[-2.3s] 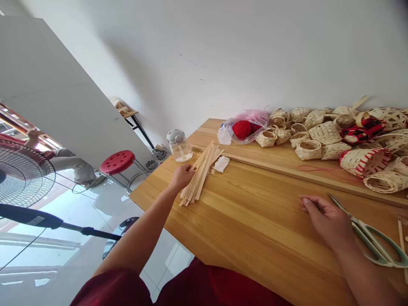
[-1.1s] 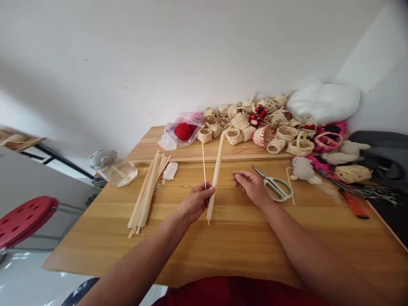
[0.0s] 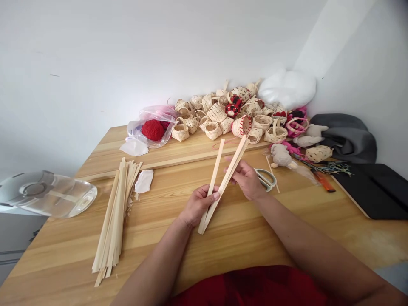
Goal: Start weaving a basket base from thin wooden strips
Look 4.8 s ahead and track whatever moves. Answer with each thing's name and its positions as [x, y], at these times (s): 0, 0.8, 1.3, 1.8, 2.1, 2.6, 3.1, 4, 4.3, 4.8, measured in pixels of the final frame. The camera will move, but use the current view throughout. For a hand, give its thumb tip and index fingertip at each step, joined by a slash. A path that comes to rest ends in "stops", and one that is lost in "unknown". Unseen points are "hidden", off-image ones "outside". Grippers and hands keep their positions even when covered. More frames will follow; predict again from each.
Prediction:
small bunch of thin wooden strips: [221, 185] [210, 179] [208, 178] [200, 177] [211, 178] [205, 176] [211, 179] [197, 180] stops
thin wooden strip: hidden hidden hidden hidden hidden hidden hidden [205, 185] [212, 184] [225, 196]
left hand: [221, 194]/[221, 193] [214, 185]/[210, 178] [210, 183]/[209, 177] [204, 185]/[204, 175] [206, 195]/[217, 184] [206, 182]/[207, 178] [217, 186]/[212, 183] [205, 179]/[198, 171] [208, 180]/[203, 175] [207, 180]/[202, 180]
right hand: [226, 170]/[226, 161] [234, 141]/[234, 146] [225, 121]/[218, 131] unknown

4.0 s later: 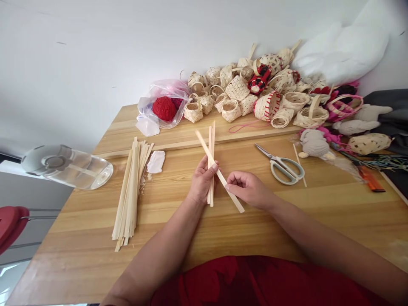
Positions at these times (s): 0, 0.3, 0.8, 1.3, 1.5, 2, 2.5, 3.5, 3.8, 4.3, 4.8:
small bunch of thin wooden strips: [211, 165] [213, 166] [215, 165] [227, 173] [227, 173] [227, 176] [227, 175] [220, 179] [205, 182] [199, 182] [205, 185]
thin wooden strip: [220, 172] [228, 171] [241, 185] [240, 186] [240, 186] [240, 186] [240, 186] [240, 186] [240, 186] [239, 185] [239, 194]
thin wooden strip: hidden hidden hidden hidden hidden hidden hidden [236, 177] [237, 186] [226, 196] [226, 196]
left hand: [220, 165]/[212, 156] [224, 166]/[218, 160] [223, 167]/[217, 166] [236, 177]/[230, 174] [236, 178]/[229, 174] [236, 179]/[228, 171] [237, 181]/[230, 171] [236, 176]/[228, 174] [216, 167]/[210, 170] [208, 174]/[205, 173] [216, 180]/[211, 180]
right hand: [223, 188]/[229, 190] [227, 183]/[234, 188] [239, 190]/[255, 200] [235, 169]/[237, 175] [234, 169]/[237, 174] [234, 169]/[240, 175] [235, 168]/[237, 174] [233, 169]/[239, 176] [232, 174]/[237, 181] [234, 174]/[232, 175] [236, 186]/[234, 183]

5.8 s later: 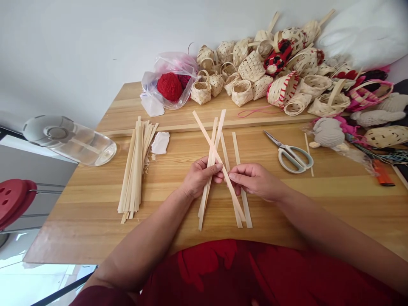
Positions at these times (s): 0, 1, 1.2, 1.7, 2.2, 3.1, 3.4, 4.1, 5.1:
small bunch of thin wooden strips: [210, 170] [209, 168] [213, 169] [220, 170] [219, 172] stops
thin wooden strip: [220, 166] [239, 160] [243, 158] [243, 166] [239, 169] [268, 175] [260, 185] [252, 177] [255, 178]
thin wooden strip: hidden hidden hidden hidden hidden [253, 157] [249, 158] [245, 162] [234, 158]
left hand: [226, 165]/[221, 167] [217, 158]/[221, 156] [220, 162]/[221, 157] [219, 161]/[221, 153] [222, 164]/[223, 152] [223, 165]/[222, 155] [222, 164]/[223, 154] [225, 170]/[224, 157] [224, 169]/[222, 158]
right hand: [226, 177]/[229, 184] [237, 164]/[242, 166] [240, 161]/[246, 162] [235, 165]/[243, 165] [226, 179]/[234, 180] [271, 182]/[273, 182] [257, 181]/[259, 181] [253, 184]/[252, 172] [229, 187]/[236, 189]

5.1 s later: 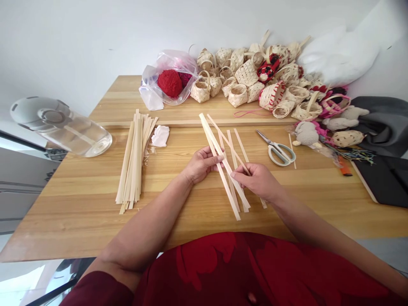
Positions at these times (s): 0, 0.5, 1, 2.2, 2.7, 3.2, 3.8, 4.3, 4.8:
small bunch of thin wooden strips: [220, 166] [219, 166] [219, 169] [213, 160] [209, 163] [197, 162] [216, 167] [219, 165] [220, 165]
thin wooden strip: [233, 150] [242, 157] [234, 151] [287, 137] [295, 142] [303, 159] [290, 159] [285, 153] [252, 172]
thin wooden strip: [228, 168] [224, 161] [233, 171] [237, 159] [245, 161] [244, 168] [242, 174] stops
left hand: [225, 158]/[222, 151] [225, 161]/[223, 155] [225, 156]/[219, 155] [207, 141]/[203, 139] [209, 141]/[206, 146] [184, 131]/[195, 147] [214, 142]/[216, 148] [221, 147]/[220, 150] [222, 148]/[221, 151]
right hand: [229, 176]/[234, 178] [232, 169]/[234, 175] [236, 173]/[245, 182] [274, 176]/[265, 168] [279, 173]/[280, 178] [282, 166]/[289, 171] [274, 170]/[278, 167] [287, 158]/[281, 164] [249, 171]/[252, 172]

